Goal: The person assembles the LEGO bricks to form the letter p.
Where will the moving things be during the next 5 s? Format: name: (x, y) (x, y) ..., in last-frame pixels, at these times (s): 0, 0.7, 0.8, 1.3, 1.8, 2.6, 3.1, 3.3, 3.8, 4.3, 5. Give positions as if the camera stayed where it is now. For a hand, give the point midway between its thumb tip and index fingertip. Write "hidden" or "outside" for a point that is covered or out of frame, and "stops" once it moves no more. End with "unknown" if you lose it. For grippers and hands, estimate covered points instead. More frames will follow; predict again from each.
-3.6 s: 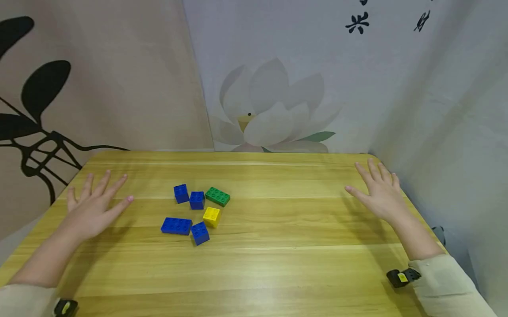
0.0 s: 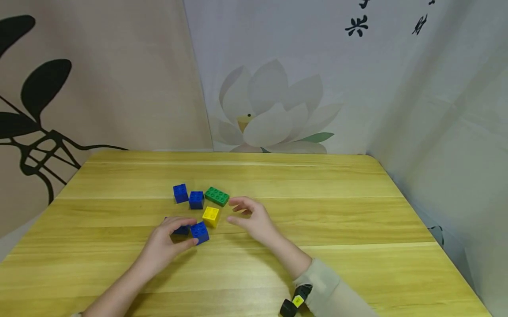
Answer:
yellow square LEGO brick: (211, 217) (211, 217) (211, 217) (212, 217) (221, 215) (246, 226) (257, 231) (262, 233) (270, 236) (271, 238) (270, 241)
blue square LEGO brick: (200, 232) (201, 233) (201, 233) (201, 233) (202, 230) (220, 225) (235, 224) (242, 224) (254, 224) (260, 224) (268, 223)
left hand: (193, 231) (194, 232) (194, 232) (194, 233) (195, 229) (214, 223) (230, 222) (236, 222) (248, 222) (255, 222) (262, 222)
right hand: (224, 209) (211, 215) (210, 215) (210, 216) (219, 214) (244, 225) (256, 231) (261, 232) (268, 235) stops

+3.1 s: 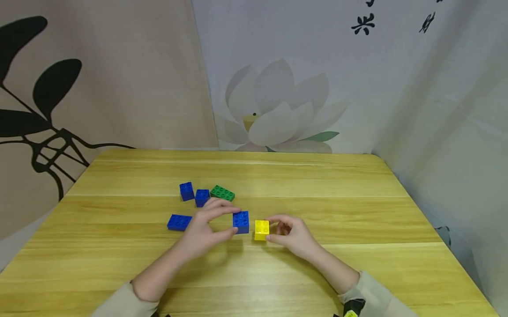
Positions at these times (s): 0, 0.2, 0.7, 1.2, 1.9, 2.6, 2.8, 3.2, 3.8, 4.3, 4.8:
yellow square LEGO brick: (262, 230) (267, 232) (275, 235) (276, 237) (275, 239) (275, 241) stops
blue square LEGO brick: (240, 222) (248, 222) (259, 222) (265, 223) (273, 222) (276, 224) (276, 225) (277, 227) stops
left hand: (235, 220) (242, 220) (254, 220) (260, 221) (267, 220) (271, 224) (271, 225) (272, 226) stops
right hand: (261, 229) (266, 231) (273, 234) stops

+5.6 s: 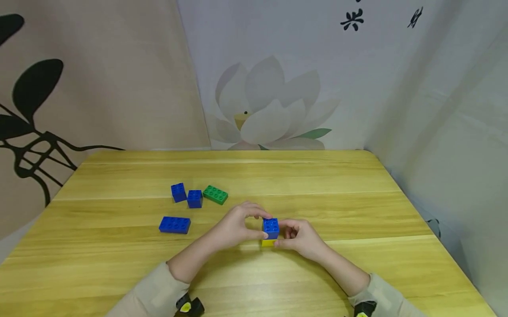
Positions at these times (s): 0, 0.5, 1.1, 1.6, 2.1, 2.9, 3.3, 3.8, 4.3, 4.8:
long blue LEGO brick: (175, 225) (175, 225) (175, 225) (175, 225) (175, 225) (175, 225) (177, 225) (177, 226) (180, 226) (189, 224)
left hand: (266, 227) (261, 224) (237, 222) (217, 220) (196, 218) (168, 219) (166, 221) (165, 223) (168, 224) (177, 222)
right hand: (268, 236) (268, 235) (268, 236) (269, 234) (270, 230) stops

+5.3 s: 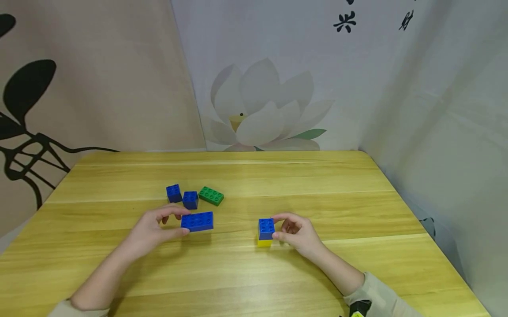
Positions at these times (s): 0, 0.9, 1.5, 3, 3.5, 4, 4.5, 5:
long blue LEGO brick: (198, 222) (222, 218) (244, 218) (271, 221) stops
left hand: (187, 221) (213, 219) (235, 218) (262, 220) (264, 221) stops

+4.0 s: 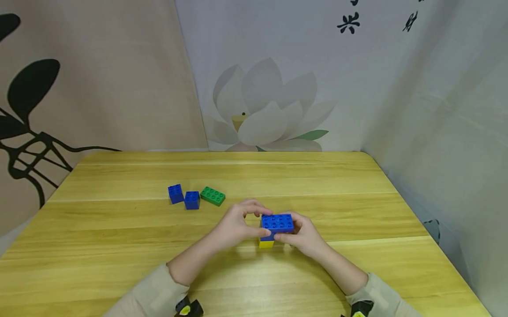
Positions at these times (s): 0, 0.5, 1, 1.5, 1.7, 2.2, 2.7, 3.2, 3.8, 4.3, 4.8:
left hand: (268, 223) (268, 224) (268, 224) (267, 225) (267, 225) (262, 221) (245, 216) (222, 210) (195, 195) (178, 186) (168, 186)
right hand: (268, 227) (268, 227) (268, 227) (268, 227) (268, 227) (269, 227) (271, 226) (276, 224) stops

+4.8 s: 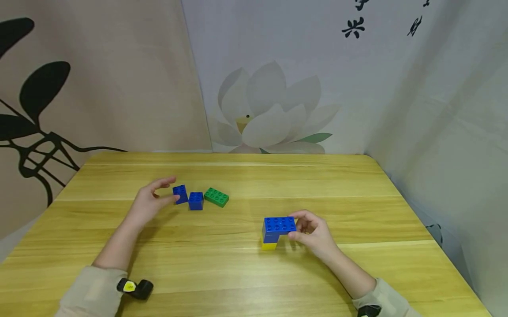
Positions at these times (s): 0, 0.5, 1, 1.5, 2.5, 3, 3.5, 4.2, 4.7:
blue square LEGO brick: (180, 194) (180, 194) (180, 195) (178, 191) (194, 188) (209, 193) (225, 203) (251, 210) (264, 212)
left hand: (173, 186) (173, 191) (172, 191) (171, 187) (188, 184) (201, 190) (218, 199) (245, 207) (258, 210)

